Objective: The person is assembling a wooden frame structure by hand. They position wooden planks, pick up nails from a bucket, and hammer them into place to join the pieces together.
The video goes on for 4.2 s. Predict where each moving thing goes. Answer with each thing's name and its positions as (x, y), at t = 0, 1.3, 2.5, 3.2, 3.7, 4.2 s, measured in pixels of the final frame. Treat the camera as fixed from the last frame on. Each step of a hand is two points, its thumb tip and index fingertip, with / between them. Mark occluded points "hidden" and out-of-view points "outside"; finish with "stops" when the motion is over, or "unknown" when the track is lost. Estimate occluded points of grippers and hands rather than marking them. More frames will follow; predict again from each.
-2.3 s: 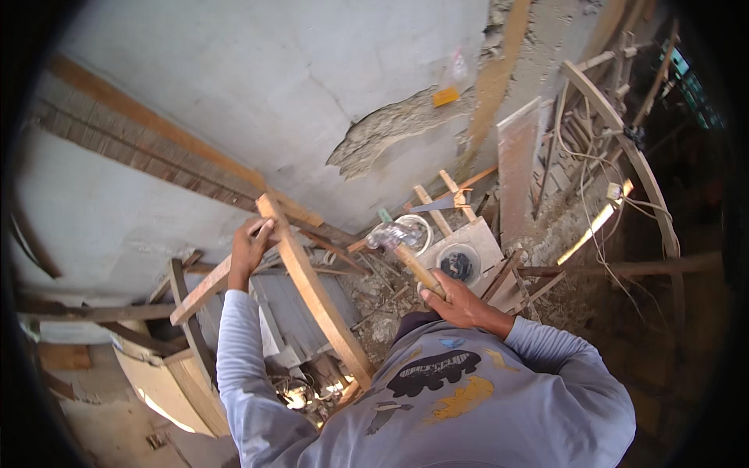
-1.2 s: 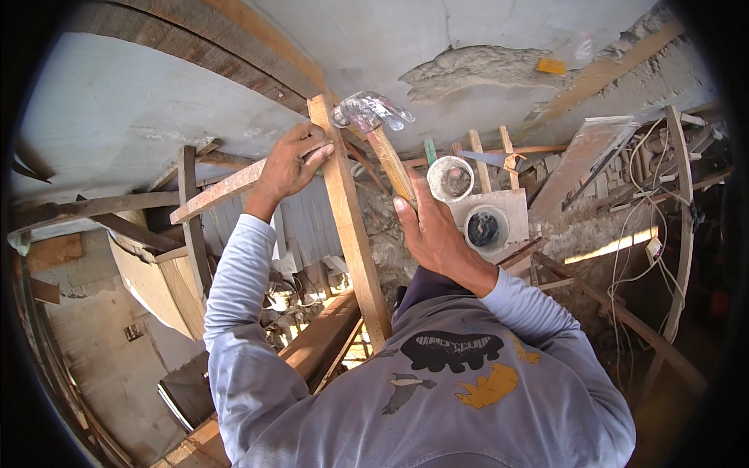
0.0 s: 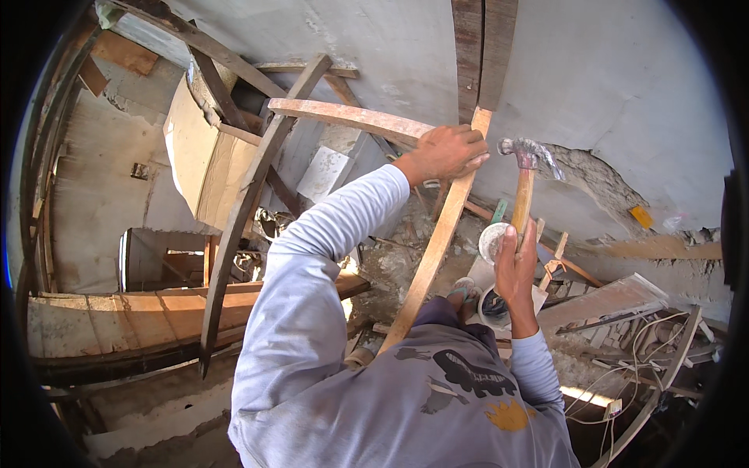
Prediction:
claw hammer with wooden handle: (524, 190) (505, 203) (512, 203) (518, 204) (530, 188) (508, 188)
short reddish wooden plank: (363, 118) (391, 121) stops
left hand: (486, 161)/(480, 151) (474, 165)/(474, 156) (477, 162)/(473, 153) (479, 161)/(473, 153) (475, 160)/(472, 151) (472, 154)/(467, 146)
right hand: (512, 228)/(517, 215) (493, 246)/(505, 227) (500, 242)/(509, 224) (503, 241)/(515, 222) (515, 230)/(527, 212) (502, 234)/(514, 216)

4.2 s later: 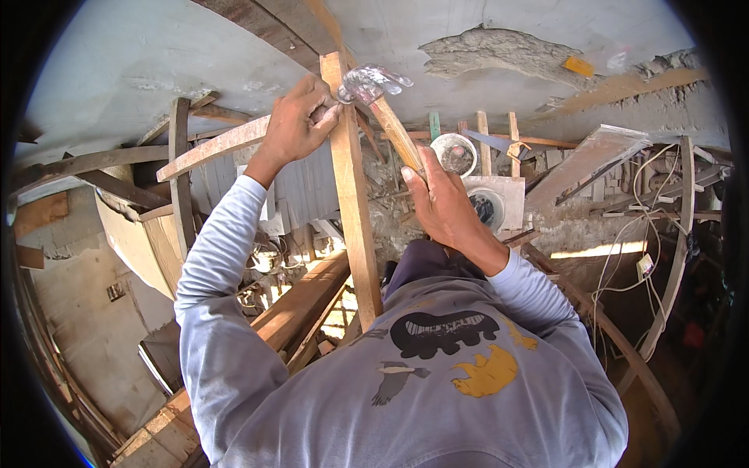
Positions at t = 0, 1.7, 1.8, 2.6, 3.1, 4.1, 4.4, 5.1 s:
claw hammer with wooden handle: (389, 122) (390, 135) (394, 131) (520, 163) (416, 194) hidden hidden hidden
left hand: (335, 108)/(326, 105) (338, 119)/(307, 102) (338, 118)/(310, 100) (324, 126)/(302, 101) (455, 221)/(421, 174) (392, 168)/(374, 171) (390, 169)/(373, 172) (398, 177)/(383, 176)
right hand: (408, 175)/(414, 146) (393, 170)/(377, 164) (397, 168)/(382, 160) (500, 159)/(502, 155) (415, 227)/(410, 191) (455, 173)/(457, 172) (454, 171)/(455, 171) (450, 166)/(451, 168)

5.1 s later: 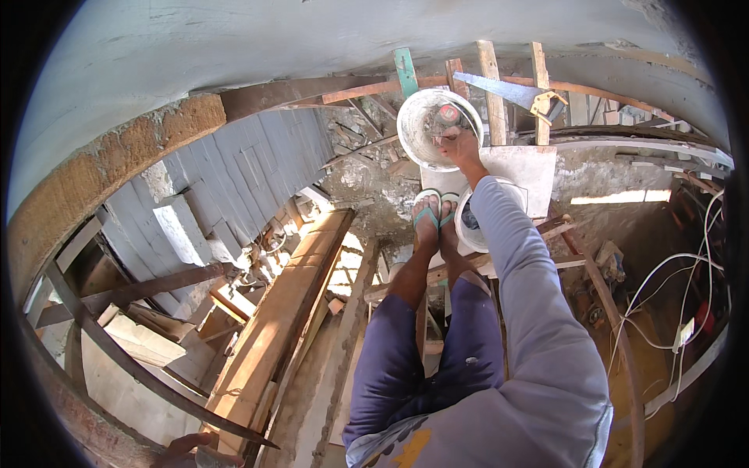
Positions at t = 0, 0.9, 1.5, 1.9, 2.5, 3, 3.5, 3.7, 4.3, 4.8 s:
short reddish wooden plank: (74, 350) (74, 350) (74, 350) (74, 350) (74, 350) (71, 351) (73, 333) stops
left hand: (253, 425)/(238, 389) outside outside outside outside unknown
right hand: (438, 138)/(440, 139) outside outside outside outside unknown

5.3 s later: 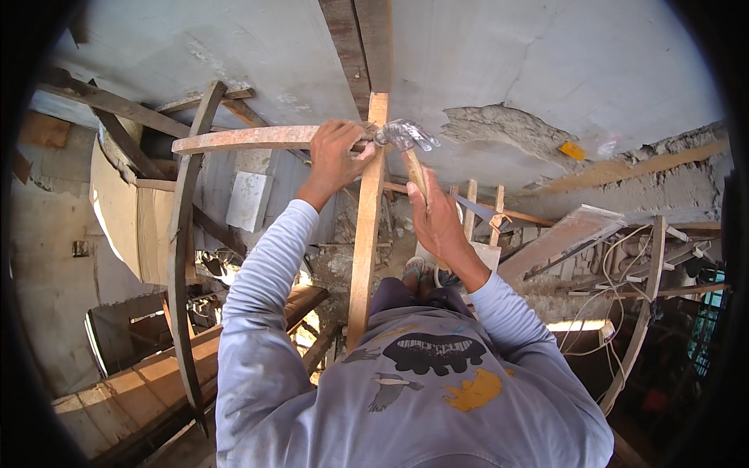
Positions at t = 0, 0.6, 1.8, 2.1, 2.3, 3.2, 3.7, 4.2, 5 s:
claw hammer with wooden handle: (412, 161) (453, 176) (419, 170) (503, 169) (441, 148) (514, 122) (578, 201) (422, 166) (425, 165)
left hand: (370, 146)/(369, 135) (347, 157)/(328, 126) (351, 162)/(330, 130) (349, 161)/(329, 129) (348, 161)/(329, 129) (350, 163)/(328, 133) (351, 160)/(332, 127) (353, 153)/(331, 118) (352, 165)/(331, 131)
right hand: (417, 183)/(421, 160) (441, 194)/(444, 185) (424, 197)/(430, 171) (451, 189)/(455, 161) (439, 178)/(445, 158) (488, 166)/(484, 139) (483, 179)/(471, 166) (433, 187)/(436, 171) (425, 193)/(430, 178)

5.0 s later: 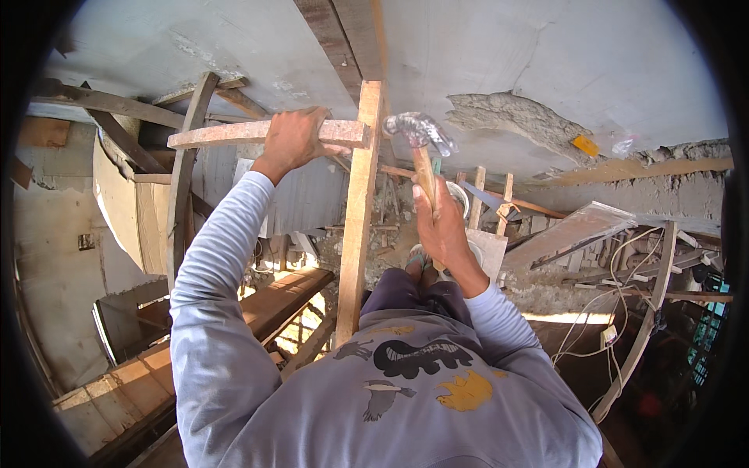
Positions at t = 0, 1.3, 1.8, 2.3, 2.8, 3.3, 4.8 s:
claw hammer with wooden handle: (423, 161) (496, 172) (503, 263) (507, 271) (493, 269) (488, 258) (357, 121)
short reddish wooden plank: (264, 131) (252, 133) (257, 137) (262, 130) (248, 138) (197, 191) (197, 191)
long pale wooden beam: (357, 220) (357, 220) (357, 220) (357, 220) (357, 220) (395, 151) (377, 174)
left hand: (347, 158)/(325, 121) (351, 151)/(327, 114) (278, 129)/(275, 140) (314, 107)/(317, 121) (320, 109)/(325, 120) (352, 203)/(343, 184) (342, 231)/(334, 212)
right hand: (421, 192)/(428, 175) (477, 191)/(476, 188) (490, 274)/(491, 277) (492, 287)/(492, 287) (474, 291)/(475, 284) (469, 271)/(470, 266) (371, 133)/(356, 114)

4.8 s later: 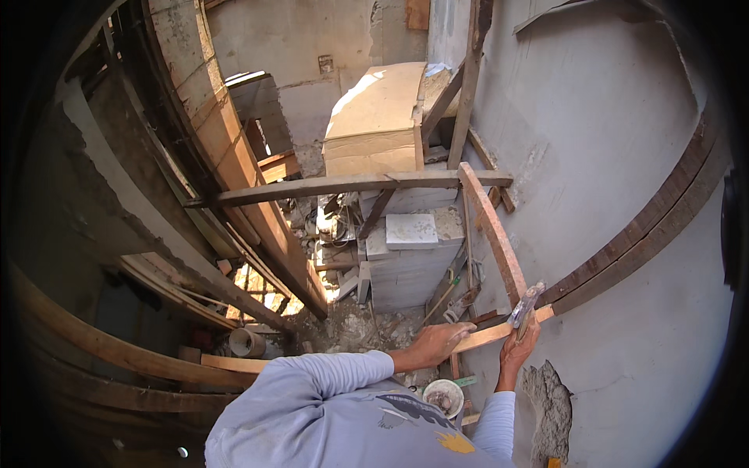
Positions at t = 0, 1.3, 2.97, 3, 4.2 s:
claw hammer with wooden handle: (524, 314) (528, 318) (514, 303) (511, 303) (500, 374)
short reddish wooden plank: (495, 234) (502, 241) (509, 251) (504, 250) (496, 251)
long pale wooden beam: (474, 340) (389, 365) (445, 329) (433, 328) (435, 343)
left hand: (461, 335)/(468, 324) (330, 335)/(334, 328) (320, 318)/(321, 316) (312, 320)/(313, 318) (450, 253)/(447, 266)
right hand: (519, 326)/(530, 311) (519, 331)/(532, 315) (500, 323)/(525, 306) (495, 319)/(518, 302) (493, 373)/(489, 370)

